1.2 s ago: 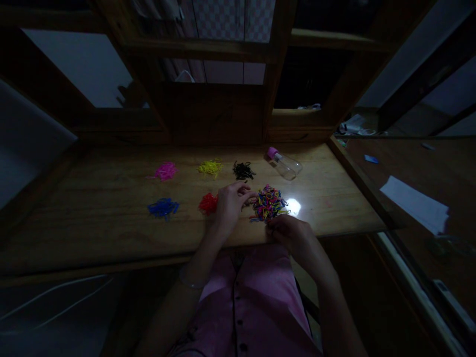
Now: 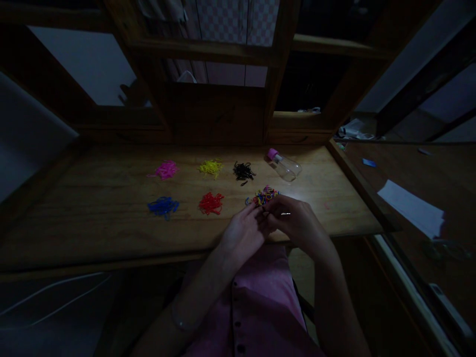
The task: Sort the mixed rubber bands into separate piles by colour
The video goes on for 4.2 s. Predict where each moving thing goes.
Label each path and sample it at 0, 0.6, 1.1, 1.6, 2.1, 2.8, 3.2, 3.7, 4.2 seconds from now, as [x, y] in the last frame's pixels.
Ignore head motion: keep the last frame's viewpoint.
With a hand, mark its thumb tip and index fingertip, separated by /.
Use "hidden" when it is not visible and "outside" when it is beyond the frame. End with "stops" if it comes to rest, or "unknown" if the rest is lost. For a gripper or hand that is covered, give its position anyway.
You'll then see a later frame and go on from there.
small bunch of black rubber bands: [264, 215] [261, 215] [233, 163] hidden hidden hidden hidden hidden hidden
left hand: [257, 204]/[268, 204] [258, 205]/[269, 199] [227, 150]/[241, 153] [242, 184]/[250, 187] [254, 200]/[259, 194] [252, 220]/[251, 214] [254, 216]/[253, 218] [256, 206]/[261, 202] [254, 209]/[268, 202]
right hand: [272, 218]/[266, 212] [283, 205]/[274, 201] [301, 208]/[295, 206] [313, 204]/[303, 206] [308, 210]/[302, 206] [288, 208]/[285, 202] [288, 206]/[287, 206] [291, 208]/[287, 201] [292, 215]/[275, 207]

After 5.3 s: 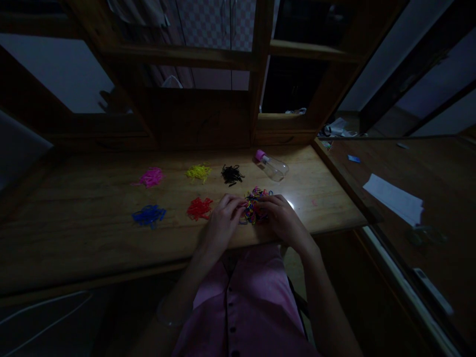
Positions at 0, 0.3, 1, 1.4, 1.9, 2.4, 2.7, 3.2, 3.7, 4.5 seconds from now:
red rubber band: hidden hidden hidden hidden [260, 193] [256, 197] [253, 197] [242, 198] [197, 203] hidden
pink rubber band: hidden hidden hidden hidden hidden hidden [255, 200] [254, 198] [253, 195] [151, 171]
left hand: [244, 208]/[248, 204] [237, 209]/[242, 207] [233, 214]/[238, 213] [233, 214]/[238, 212] [241, 203]/[244, 199] [256, 199]/[258, 197] [252, 198]/[254, 196] [239, 198]/[238, 196] [197, 208]/[201, 204] [161, 224]/[165, 220]
right hand: [269, 210]/[255, 205] [275, 208]/[260, 203] [258, 205]/[256, 205] [255, 205]/[256, 204] [259, 196]/[261, 197] [255, 202]/[257, 200] [253, 202]/[256, 199] [257, 199]/[258, 198] [255, 198]/[256, 196] [151, 166]/[154, 170]

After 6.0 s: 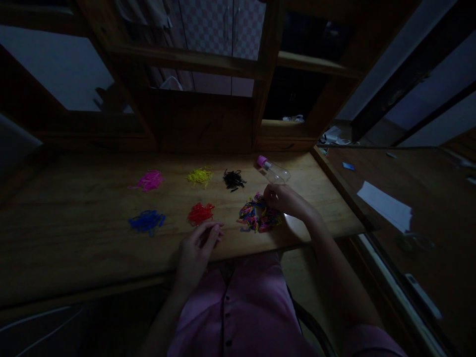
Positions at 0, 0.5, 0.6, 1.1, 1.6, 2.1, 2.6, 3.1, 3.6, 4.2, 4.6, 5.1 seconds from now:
small bunch of pink rubber bands: hidden hidden hidden hidden [255, 200] [261, 202] [256, 202] [248, 209] [219, 215] [146, 179] hidden hidden
left hand: [218, 228]/[222, 227] [218, 229]/[222, 228] [219, 229]/[222, 227] [219, 229]/[223, 227] [219, 229]/[222, 228] [219, 228]/[222, 228] [227, 222]/[229, 217] [246, 210]/[246, 206] [219, 218]/[219, 215] [144, 172]/[142, 178] [200, 219]/[202, 210] [202, 222]/[207, 220]
right hand: [272, 201]/[266, 199] [273, 197]/[272, 196] [271, 198]/[269, 197] [249, 210]/[246, 213] [259, 207]/[255, 205] [263, 205]/[259, 202] [259, 205]/[257, 202] [251, 211]/[253, 208] [263, 208]/[259, 203] [250, 211]/[248, 205] [240, 214]/[240, 200] [247, 222]/[246, 195]

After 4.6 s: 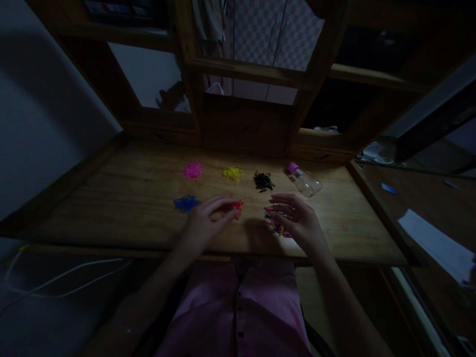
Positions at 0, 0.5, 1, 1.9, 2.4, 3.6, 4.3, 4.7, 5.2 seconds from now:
small bunch of pink rubber bands: hidden hidden hidden hidden [296, 220] [303, 213] [258, 227] [254, 228] [214, 226]
red rubber band: hidden hidden hidden hidden hidden hidden hidden [271, 216] [247, 207]
left hand: [237, 210]/[238, 202] [236, 214]/[240, 213] [262, 225]/[267, 221] [274, 231]/[278, 232] [274, 231]/[279, 232] [272, 231]/[278, 231] [254, 218]/[266, 213] [249, 225]/[258, 215] [209, 227]/[215, 207]
right hand: [273, 213]/[274, 200] [279, 222]/[280, 197] [299, 236]/[295, 231] [299, 225]/[297, 225] [299, 224]/[297, 221] [304, 217]/[303, 216] [272, 230]/[261, 221] [278, 224]/[269, 217] [255, 217]/[251, 216]

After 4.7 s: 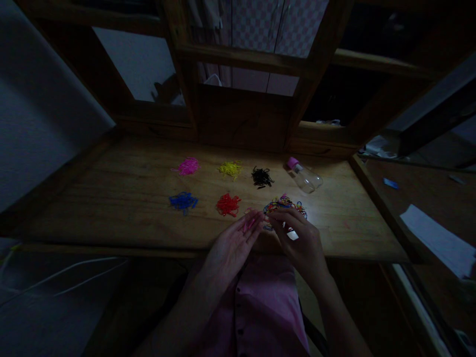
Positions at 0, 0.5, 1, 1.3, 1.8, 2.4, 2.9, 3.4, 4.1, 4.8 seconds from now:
small bunch of pink rubber bands: [251, 226] [209, 224] [226, 224] [179, 179] hidden hidden hidden hidden hidden hidden
red rubber band: [269, 214] [244, 204] hidden hidden hidden hidden hidden hidden hidden hidden
pink rubber band: hidden hidden hidden hidden hidden hidden [277, 207] [275, 212] [190, 173] hidden
left hand: [245, 223]/[255, 213] [203, 226]/[210, 205] [218, 232]/[227, 211] [166, 171]/[180, 165] [226, 176]/[229, 167] [276, 218]/[279, 216] [276, 210]/[277, 210] [277, 212]/[276, 213] [196, 178]/[195, 175] [200, 174]/[199, 168]
right hand: [276, 222]/[266, 215] [252, 215]/[248, 214] [250, 215]/[240, 213] [297, 217]/[291, 207] [320, 224]/[316, 216] [320, 223]/[315, 221] [329, 223]/[324, 219] stops

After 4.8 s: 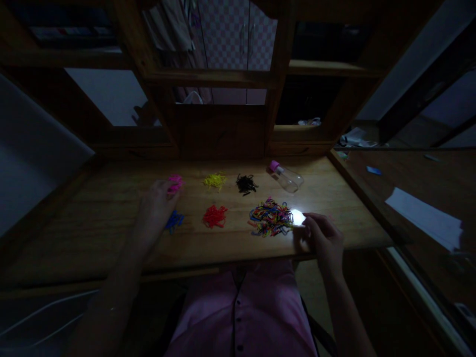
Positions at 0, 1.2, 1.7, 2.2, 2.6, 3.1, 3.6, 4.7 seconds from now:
small bunch of pink rubber bands: hidden hidden hidden [284, 208] [287, 207] [283, 204] [195, 184] hidden
left hand: [182, 190]/[182, 184] [254, 224]/[259, 225] [254, 225]/[259, 225] [253, 225]/[258, 224] [254, 225]/[258, 226] [253, 225]/[258, 225] [251, 226]/[256, 225] [245, 222]/[249, 213]
right hand: [310, 220]/[307, 216] [292, 218]/[285, 211] [285, 216]/[278, 215] [287, 209]/[286, 207] [289, 207]/[289, 205] [284, 203]/[286, 202] [194, 184]/[195, 185] [285, 204]/[279, 197]

